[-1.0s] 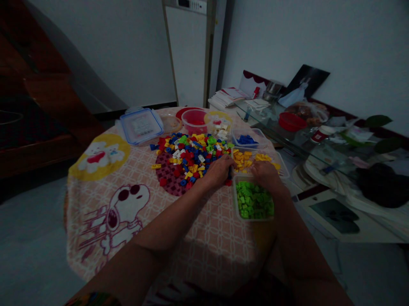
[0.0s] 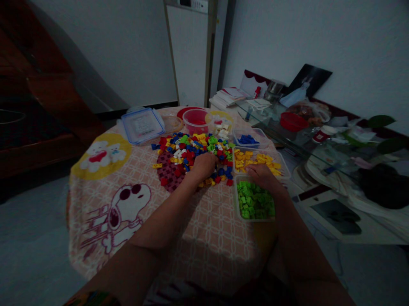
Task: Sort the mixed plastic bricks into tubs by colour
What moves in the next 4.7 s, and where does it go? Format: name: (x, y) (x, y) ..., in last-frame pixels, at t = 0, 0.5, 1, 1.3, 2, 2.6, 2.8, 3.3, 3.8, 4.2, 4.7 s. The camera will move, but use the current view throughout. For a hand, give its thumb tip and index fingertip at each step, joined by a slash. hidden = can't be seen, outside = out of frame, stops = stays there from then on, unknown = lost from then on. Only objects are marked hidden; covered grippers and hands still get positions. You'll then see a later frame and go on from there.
small yellow plastic brick: hidden hidden hidden hidden (212, 185) (212, 187) (213, 187) (234, 165) hidden hidden hidden
left hand: (212, 164)/(216, 165) (214, 169)/(221, 168) (225, 161)/(229, 156) (228, 162)/(233, 158) (215, 163)/(218, 162) (225, 180)/(221, 175) (224, 179)/(220, 176) (234, 168)/(237, 163) (217, 168)/(219, 169) (213, 179)/(221, 177) (218, 171)/(220, 170)

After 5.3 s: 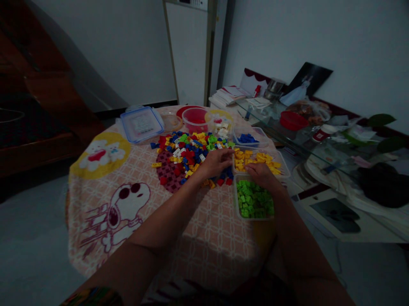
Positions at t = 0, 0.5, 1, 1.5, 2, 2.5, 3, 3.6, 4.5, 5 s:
small yellow plastic brick: hidden hidden hidden hidden (215, 162) (234, 161) hidden hidden hidden hidden
left hand: (230, 163)/(236, 154) (195, 159)/(192, 164) (198, 169)/(201, 171) (208, 165)/(213, 162) (214, 162)/(212, 163) (231, 165)/(235, 163) (214, 159)/(216, 161) (217, 173)/(218, 172) (235, 163)/(236, 159) (204, 166)/(207, 167)

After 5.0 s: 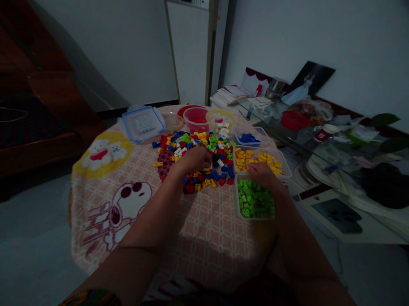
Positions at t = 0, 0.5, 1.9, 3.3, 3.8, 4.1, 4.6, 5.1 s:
long yellow plastic brick: (158, 164) (158, 164) (158, 164) (158, 164) (169, 164) (176, 164) (187, 164) (215, 159)
left hand: (206, 165)/(208, 167) (204, 170)/(207, 170) (210, 164)/(214, 165) (231, 164)/(238, 156) (174, 141)/(175, 141) (167, 162)/(169, 156) (189, 166)/(187, 160) (212, 160)/(214, 150)

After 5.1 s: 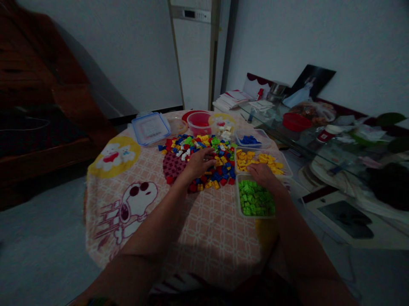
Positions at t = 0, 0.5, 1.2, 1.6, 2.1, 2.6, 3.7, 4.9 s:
left hand: (214, 161)/(215, 151) (206, 191)/(200, 167) (213, 160)/(211, 146) (207, 156)/(210, 157) (221, 191)/(220, 176) (216, 169)/(219, 164) (233, 167)/(238, 160) (221, 167)/(222, 171)

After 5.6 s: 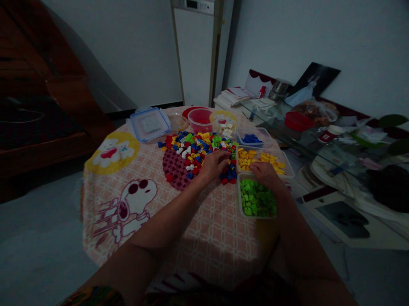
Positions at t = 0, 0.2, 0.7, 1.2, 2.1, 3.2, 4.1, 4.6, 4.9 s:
left hand: (226, 161)/(231, 156) (211, 156)/(213, 152) (210, 156)/(211, 154) (233, 163)/(233, 159) (197, 166)/(199, 165) (189, 168)/(191, 166) (237, 167)/(238, 164) (225, 158)/(229, 155) (192, 152)/(194, 150)

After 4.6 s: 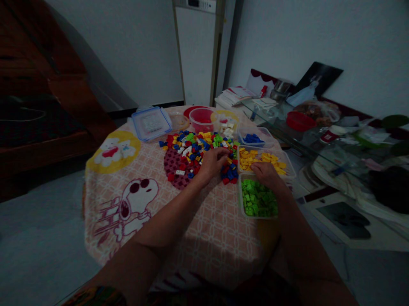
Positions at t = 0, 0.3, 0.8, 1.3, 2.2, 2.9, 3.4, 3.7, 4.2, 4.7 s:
left hand: (226, 158)/(230, 154) (193, 152)/(195, 150) (187, 161)/(189, 157) (196, 149)/(197, 148) (217, 158)/(222, 154) (197, 160)/(199, 158) (197, 161)/(200, 160) (197, 160)/(199, 160) (230, 162)/(230, 160) (224, 161)/(228, 158)

